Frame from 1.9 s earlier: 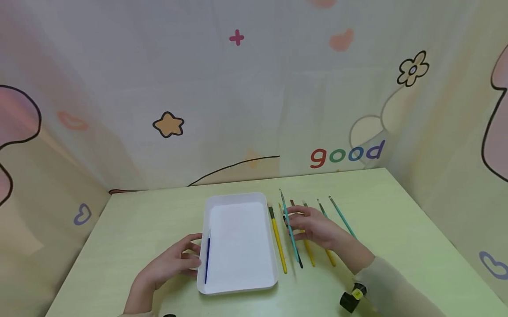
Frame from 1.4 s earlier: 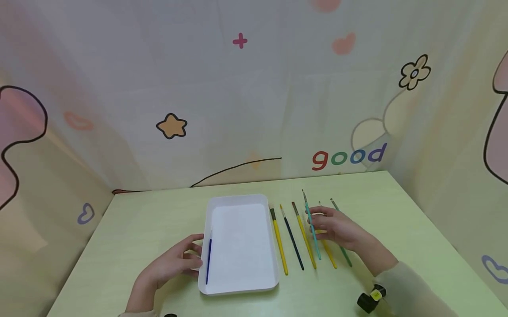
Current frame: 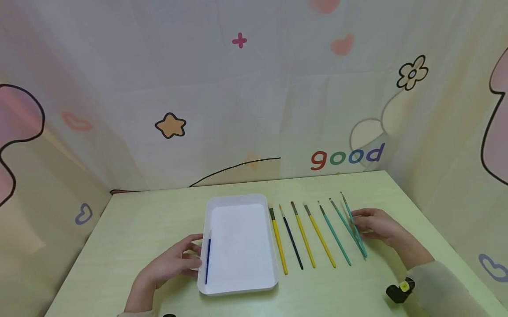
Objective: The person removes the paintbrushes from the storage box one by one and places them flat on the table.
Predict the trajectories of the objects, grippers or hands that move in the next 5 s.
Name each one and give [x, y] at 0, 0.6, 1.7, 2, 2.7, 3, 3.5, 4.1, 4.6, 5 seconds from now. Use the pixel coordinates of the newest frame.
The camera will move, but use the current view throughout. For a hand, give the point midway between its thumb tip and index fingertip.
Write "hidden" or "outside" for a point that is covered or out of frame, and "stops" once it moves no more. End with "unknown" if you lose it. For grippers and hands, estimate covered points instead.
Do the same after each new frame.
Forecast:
right hand: [347, 214] [353, 215] [353, 212] [339, 209] [303, 218] [289, 222] [267, 226] [237, 237] [226, 238] [225, 238]

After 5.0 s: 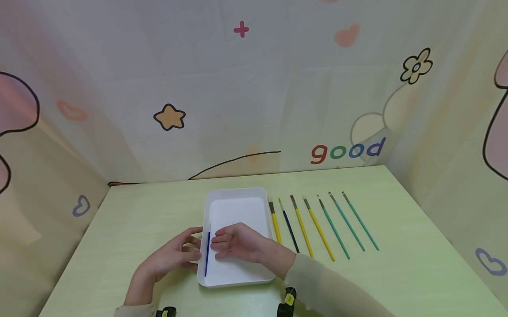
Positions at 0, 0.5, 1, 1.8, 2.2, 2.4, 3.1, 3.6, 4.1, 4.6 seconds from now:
small purple paintbrush: [207, 250] [207, 250] [205, 252] [204, 255] [205, 254] [205, 254] [211, 252] [231, 245] [255, 236] [289, 226]
right hand: [225, 232] [223, 231] [221, 232] [213, 236] [211, 238] [210, 240] [216, 236] [233, 229] [254, 219] [287, 211]

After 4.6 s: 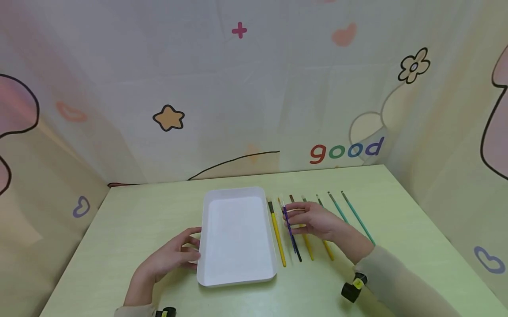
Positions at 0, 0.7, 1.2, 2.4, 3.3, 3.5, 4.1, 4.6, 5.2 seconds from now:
small purple paintbrush: [288, 225] [329, 215] [351, 212] [369, 213] [375, 213] [376, 213] [377, 213] [376, 212] [360, 218]
right hand: [286, 211] [323, 202] [344, 200] [360, 202] [365, 202] stops

